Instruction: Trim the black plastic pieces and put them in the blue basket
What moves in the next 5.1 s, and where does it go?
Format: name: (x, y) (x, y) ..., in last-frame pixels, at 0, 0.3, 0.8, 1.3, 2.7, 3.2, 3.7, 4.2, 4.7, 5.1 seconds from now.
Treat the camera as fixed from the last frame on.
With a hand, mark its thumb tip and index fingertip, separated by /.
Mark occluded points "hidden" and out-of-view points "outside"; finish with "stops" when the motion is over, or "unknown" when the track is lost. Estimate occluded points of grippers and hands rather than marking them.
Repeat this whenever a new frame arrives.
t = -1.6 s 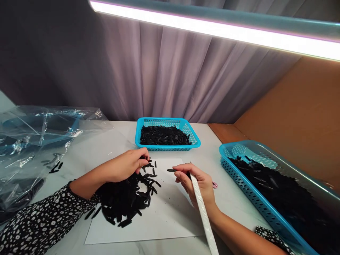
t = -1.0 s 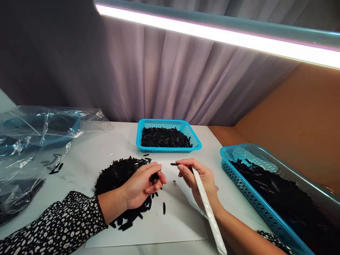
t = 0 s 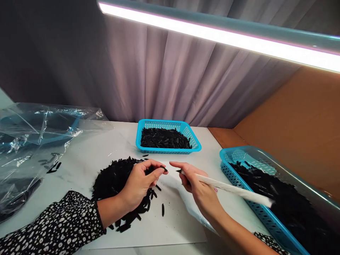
white-handled trimming knife: (223, 186) (213, 211) (210, 213) (210, 212) (219, 186) (191, 184) (194, 180) (188, 201) (216, 207) (186, 205)
handful of black plastic pieces: (151, 170) (151, 170) (152, 172) (152, 172) (153, 173) (152, 173) (151, 174) (159, 175) (155, 170) (158, 174)
left hand: (166, 168)/(165, 170) (166, 168)/(165, 169) (167, 171)/(166, 172) (167, 171)/(166, 172) (166, 172)/(167, 172) (165, 171)/(166, 166) (165, 172)/(165, 170) (176, 171)/(174, 174) (169, 166)/(164, 174) (173, 172)/(168, 178)
right hand: (182, 163)/(170, 167) (176, 173)/(179, 178) (172, 180)/(178, 190) (172, 181)/(178, 189) (181, 163)/(180, 167) (171, 153)/(173, 164) (178, 157)/(181, 165) (177, 175)/(176, 175) (187, 165)/(189, 183) (176, 175)/(171, 171)

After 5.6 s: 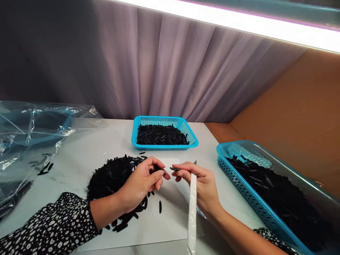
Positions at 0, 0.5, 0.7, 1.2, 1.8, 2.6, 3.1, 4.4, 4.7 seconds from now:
white-handled trimming knife: (192, 210) (182, 212) (185, 211) (189, 210) (203, 212) (190, 213) (176, 148) (195, 214) (198, 219)
handful of black plastic pieces: (155, 170) (152, 171) (153, 171) (153, 169) (153, 170) (151, 174) (146, 173) (153, 178) (154, 180)
left hand: (167, 169)/(163, 169) (169, 170)/(160, 173) (168, 168)/(162, 173) (164, 166)/(164, 168) (167, 172)/(164, 171) (172, 173)/(169, 173) (166, 168)/(161, 174) (173, 179)/(169, 183) (177, 185)/(171, 185)
right hand: (175, 169)/(172, 168) (162, 180)/(163, 181) (169, 175)/(167, 174) (174, 171)/(172, 172) (178, 168)/(177, 178) (167, 173)/(170, 183) (163, 132)/(172, 141) (169, 182)/(187, 185) (173, 179)/(191, 188)

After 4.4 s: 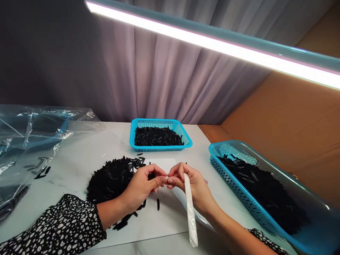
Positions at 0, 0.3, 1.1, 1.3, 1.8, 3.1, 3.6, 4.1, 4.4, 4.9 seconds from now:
white-handled trimming knife: (190, 206) (193, 210) (194, 185) (213, 196) (208, 212) (202, 212) (195, 217) (193, 218) (192, 219) (190, 220)
pink thread snips: hidden hidden (192, 165) (187, 166) (185, 179) (185, 180) (174, 185) stops
handful of black plastic pieces: (152, 176) (153, 178) (149, 171) (149, 170) (150, 171) (151, 177) (150, 177) (150, 179) (150, 181) (150, 182)
left hand: (170, 176)/(166, 180) (174, 181)/(168, 182) (166, 170)/(164, 168) (166, 170)/(163, 169) (167, 173)/(165, 169) (171, 178)/(168, 177) (171, 179)/(167, 180) (172, 180)/(167, 181) (172, 181)/(167, 185) (171, 183)/(168, 187)
right hand: (167, 178)/(183, 181) (170, 176)/(187, 183) (188, 165)/(182, 163) (186, 165)/(178, 162) (181, 181)/(174, 182) (180, 184)/(175, 175) (176, 190)/(168, 178) stops

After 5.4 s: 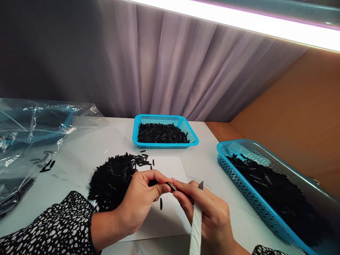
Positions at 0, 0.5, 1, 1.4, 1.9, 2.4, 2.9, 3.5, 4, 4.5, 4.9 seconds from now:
white-handled trimming knife: (197, 225) (208, 222) (197, 185) (175, 206) (214, 176) (174, 207) (180, 205) (184, 205) (197, 203) (203, 200) (201, 205)
pink thread snips: (177, 190) (185, 185) (194, 170) (205, 174) stops
handful of black plastic pieces: (153, 183) (153, 180) (152, 173) (145, 177) (150, 167) (148, 167) (151, 173) (151, 172) (150, 170) (150, 171) (150, 179)
left hand: (176, 183)/(171, 186) (176, 180)/(171, 182) (170, 170)/(161, 173) (159, 159)/(154, 170) (162, 160)/(158, 157) (165, 163)/(154, 167) (155, 159)/(165, 162) (161, 161)/(160, 168) (164, 165)/(159, 167) (163, 165)/(156, 169) (162, 164)/(160, 171)
right hand: (177, 193)/(170, 181) (183, 188)/(175, 181) (190, 162)/(191, 168) (162, 169)/(158, 166) (174, 156)/(170, 156) (161, 171)/(158, 169) (168, 167)/(165, 163) (168, 167)/(167, 165) (173, 162)/(170, 163) (170, 164)/(163, 167) (166, 166)/(163, 168)

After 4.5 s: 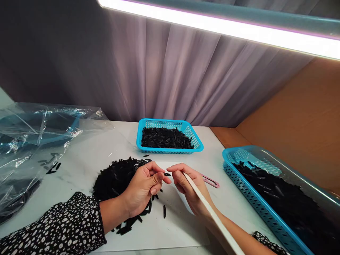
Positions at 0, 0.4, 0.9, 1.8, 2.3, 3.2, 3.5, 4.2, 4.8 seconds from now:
white-handled trimming knife: (210, 210) (208, 214) (225, 209) (196, 153) (214, 181) (194, 207) stops
handful of black plastic pieces: (155, 176) (155, 184) (158, 181) (155, 184) (154, 186) (154, 183) (157, 175) (154, 176) (156, 174)
left hand: (168, 170)/(160, 174) (167, 169)/(165, 177) (171, 173)/(170, 169) (166, 170)/(167, 173) (164, 172)/(164, 175) (163, 175)/(165, 164) (163, 171)/(168, 164) (167, 164)/(170, 164) (167, 168)/(168, 154)
right hand: (175, 170)/(167, 173) (171, 171)/(168, 173) (177, 165)/(171, 170) (176, 131)/(174, 137) (186, 148)/(182, 149) (168, 170)/(168, 169) (175, 168)/(176, 170) (177, 162)/(178, 168) (170, 168)/(166, 170)

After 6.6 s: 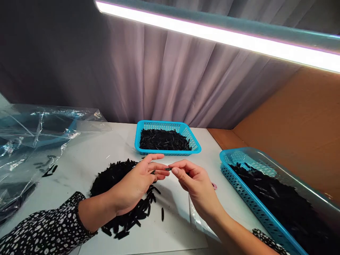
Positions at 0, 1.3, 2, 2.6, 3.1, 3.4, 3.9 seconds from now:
handful of black plastic pieces: (154, 172) (160, 166) (162, 163) (165, 166) (169, 171) stops
left hand: (160, 178)/(164, 158) (162, 157)/(163, 165) (164, 163)/(159, 165) (165, 164)/(159, 167) (162, 163)/(163, 165) (153, 196)/(158, 188) (146, 189)/(152, 194)
right hand: (171, 166)/(168, 169) (173, 169)/(167, 171) (174, 165)/(168, 161) (180, 159)/(179, 173) (172, 168)/(172, 178) (172, 168)/(169, 173) (174, 167)/(170, 166)

